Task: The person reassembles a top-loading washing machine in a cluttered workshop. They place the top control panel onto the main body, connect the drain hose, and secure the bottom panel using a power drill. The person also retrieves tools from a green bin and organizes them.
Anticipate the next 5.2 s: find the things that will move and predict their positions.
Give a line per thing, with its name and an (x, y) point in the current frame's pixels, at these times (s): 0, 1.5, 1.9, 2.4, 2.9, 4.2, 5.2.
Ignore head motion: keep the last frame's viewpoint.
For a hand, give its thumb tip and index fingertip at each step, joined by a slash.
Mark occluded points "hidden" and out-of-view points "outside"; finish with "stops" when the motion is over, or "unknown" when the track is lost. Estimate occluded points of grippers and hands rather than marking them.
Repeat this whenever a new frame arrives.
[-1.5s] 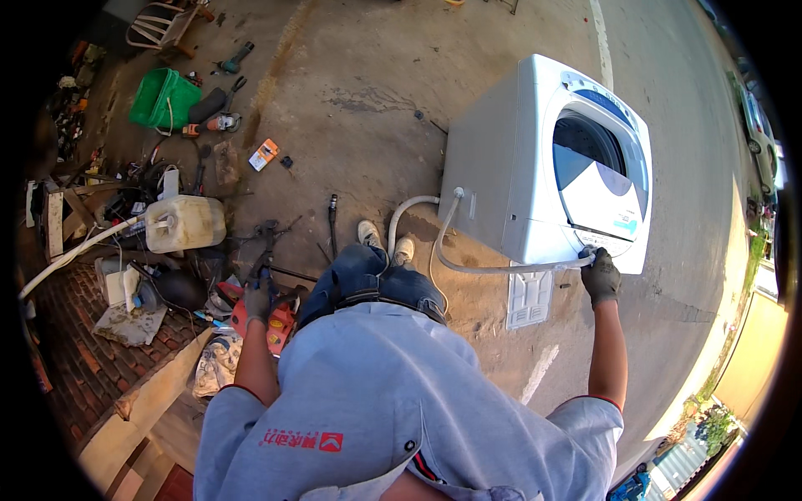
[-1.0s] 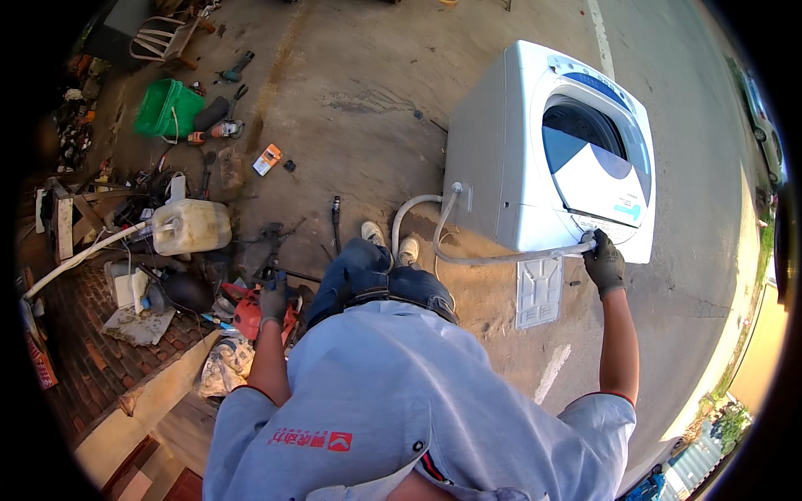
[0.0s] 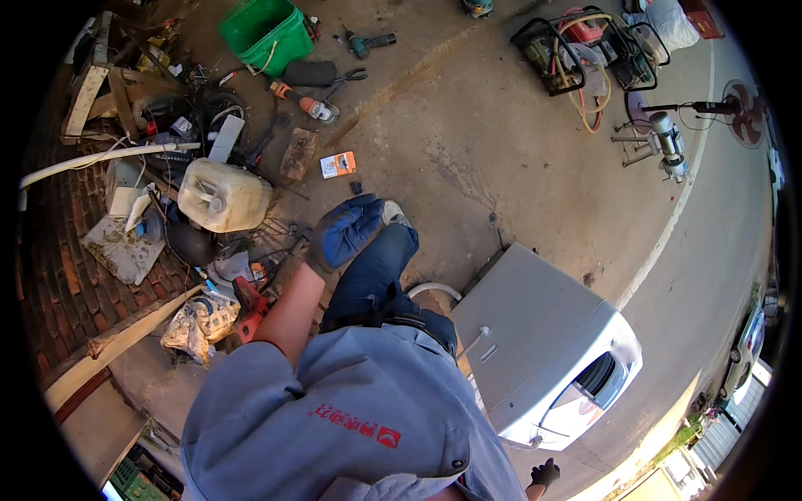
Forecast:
teal cordless drill: (366, 44) (375, 17) (356, 64) (379, 294) (354, 415) (469, 487) (506, 446)
left hand: (351, 207)/(369, 195) (426, 100)/(437, 101) (436, 192)/(437, 179) (507, 368)/(491, 356) (460, 432)/(447, 426) (523, 459)/(521, 460) (542, 414)/(542, 412)
right hand: (552, 454)/(551, 457) (388, 30)/(390, 26) (396, 57)/(378, 69) (417, 263)/(401, 292) (359, 417)/(356, 423) (470, 493)/(480, 492) (505, 450)/(507, 442)

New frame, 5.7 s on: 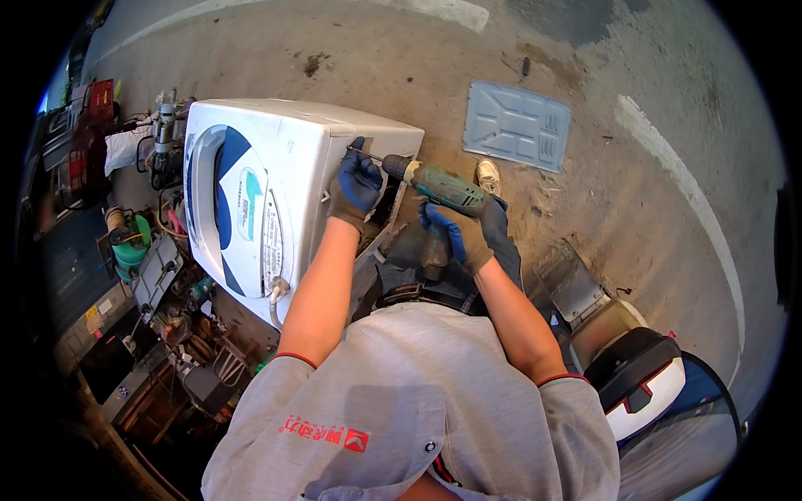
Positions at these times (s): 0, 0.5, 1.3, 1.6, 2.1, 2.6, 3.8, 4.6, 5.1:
teal cordless drill: (442, 189) (443, 182) (443, 183) (445, 184) (445, 189) (446, 191) (456, 175) (398, 318) (395, 335)
left hand: (351, 151)/(360, 138) (352, 154)/(363, 141) (352, 148)/(360, 140) (352, 149)/(359, 141) (354, 150)/(360, 141) (352, 152)/(359, 142) (363, 295)/(373, 286) (337, 304)/(338, 297) (344, 305)/(347, 299)
right hand: (434, 209)/(427, 200) (434, 201)/(429, 191) (436, 203)/(433, 187) (437, 205)/(436, 186) (435, 210)/(431, 198) (435, 212)/(427, 206) (449, 195)/(439, 186) (407, 337)/(393, 315) (406, 344)/(391, 323)

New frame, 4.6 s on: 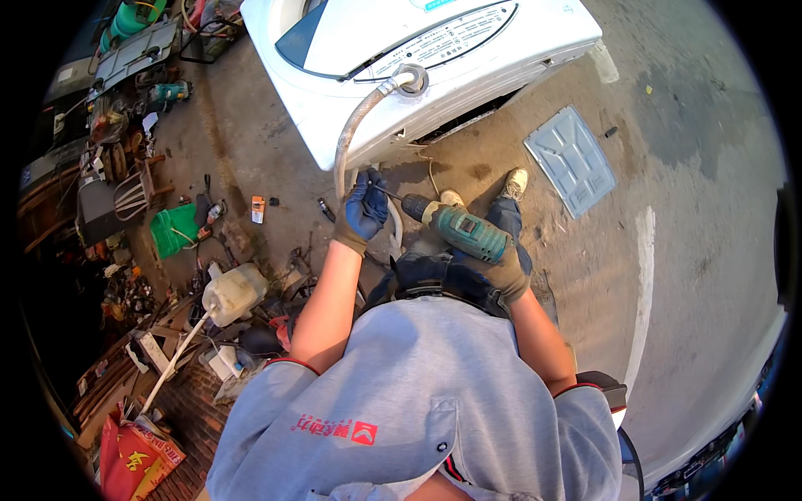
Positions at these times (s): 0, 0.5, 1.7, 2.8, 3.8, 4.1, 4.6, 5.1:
teal cordless drill: (465, 232) (442, 250) (400, 247) (409, 237) (494, 232) (644, 183) (605, 17) (605, 27)
left hand: (358, 177)/(367, 171) (363, 184)/(370, 180) (357, 162)/(367, 153) (365, 170)/(378, 162) (411, 202)/(414, 197) (303, 62)/(313, 53) (278, 9)/outside outside
right hand: (459, 260)/(462, 226) (446, 268)/(450, 234) (401, 273)/(410, 231) (415, 256)/(415, 220) (500, 258)/(492, 215) (641, 210)/(618, 175) (602, 18)/(573, 9) (600, 29)/(576, 24)

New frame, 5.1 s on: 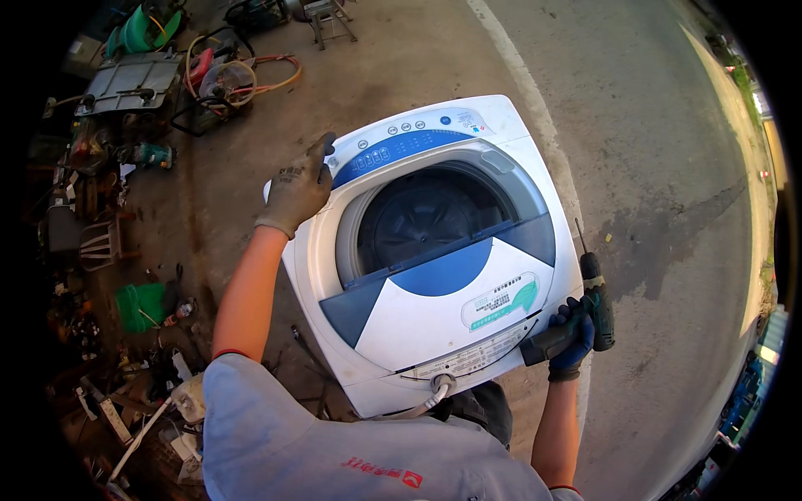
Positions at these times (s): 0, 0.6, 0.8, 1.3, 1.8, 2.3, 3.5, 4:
teal cordless drill: (594, 311) (592, 312) (594, 312) (595, 311) (594, 310) (592, 310) (621, 375) (555, 393)
left hand: (324, 169)/(330, 135) (385, 135)/(408, 107) (384, 141)/(406, 114) (391, 134)/(415, 110) (396, 133)/(423, 110) (399, 132)/(422, 113) (346, 212)/(349, 169) (500, 386)/(507, 367)
right hand: (590, 315)/(574, 299) (588, 314)/(570, 303) (588, 318)/(570, 305) (589, 317)/(571, 304) (587, 317)/(568, 303) (587, 314)/(567, 301) (616, 384)/(609, 362) (546, 392)/(549, 386)

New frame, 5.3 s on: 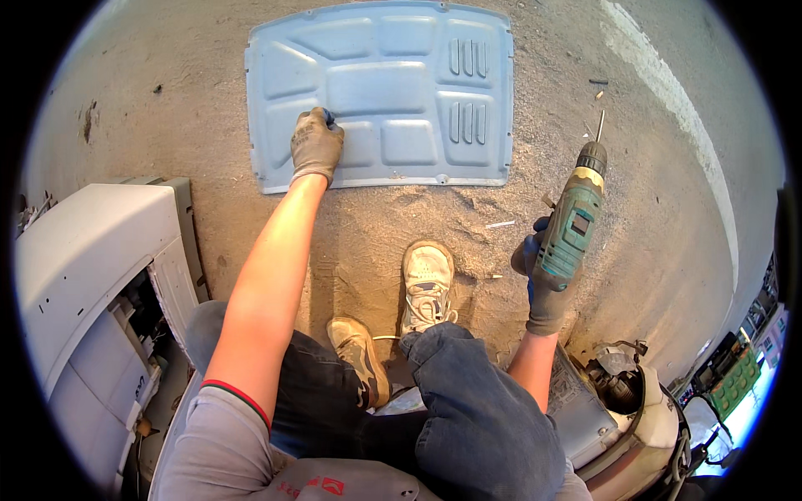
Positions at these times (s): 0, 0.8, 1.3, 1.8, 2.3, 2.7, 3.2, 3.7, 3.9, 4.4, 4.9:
teal cordless drill: (570, 228) (501, 100) hidden hidden hidden hidden hidden hidden hidden hidden hidden
gray embossed cover panel with vents: (380, 95) (380, 95) (380, 95) (380, 95) (380, 95) (380, 95) (371, 93) (358, 91) (360, 92) (242, 113) (131, 153)
left hand: (333, 124)/(327, 118) (188, 180)/(201, 152) (167, 292)/(171, 269) (162, 340)/(165, 322) (167, 328)/(179, 304) (168, 339)/(175, 314) (171, 326)/(181, 303) (174, 328)/(184, 305) (176, 330)/(185, 307) (162, 324)/(176, 314) (136, 307)/(139, 297)
right hand: (528, 247)/(555, 218) (468, 166)/(478, 115) unknown

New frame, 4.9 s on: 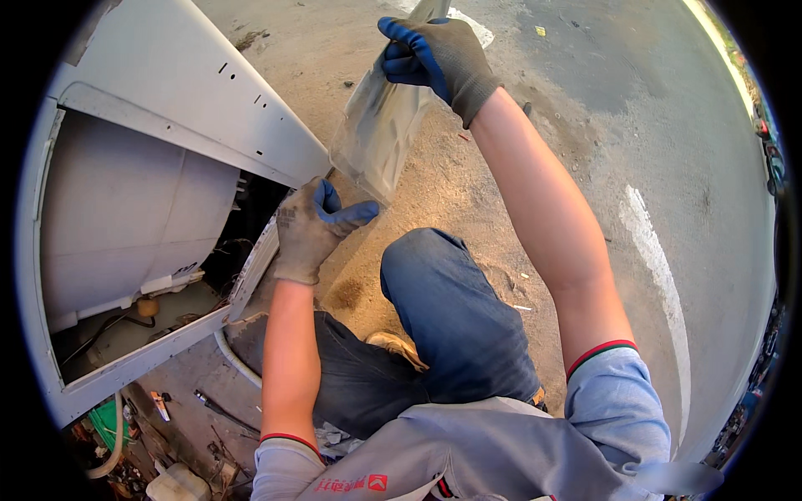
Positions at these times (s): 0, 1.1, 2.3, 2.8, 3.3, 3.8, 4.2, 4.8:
gray embossed cover panel with vents: (382, 119) (298, 208) (209, 191) (212, 194) (211, 195) (188, 201) (180, 208) (183, 211)
left hand: (370, 200)/(333, 200) (219, 335)/(190, 317) (120, 375)/(111, 368) (121, 382)/(112, 373) (118, 369)/(110, 364) (110, 372)/(114, 367) (103, 376)/(112, 366) (99, 368)/(121, 369)
right hand: (385, 23)/(390, 42) (374, 71)/(370, 58) (171, 149)/(183, 116) (166, 148)/(180, 117) (168, 149)/(180, 117) (162, 144)/(184, 123) (120, 120)/(168, 126) (126, 118)/(178, 113)

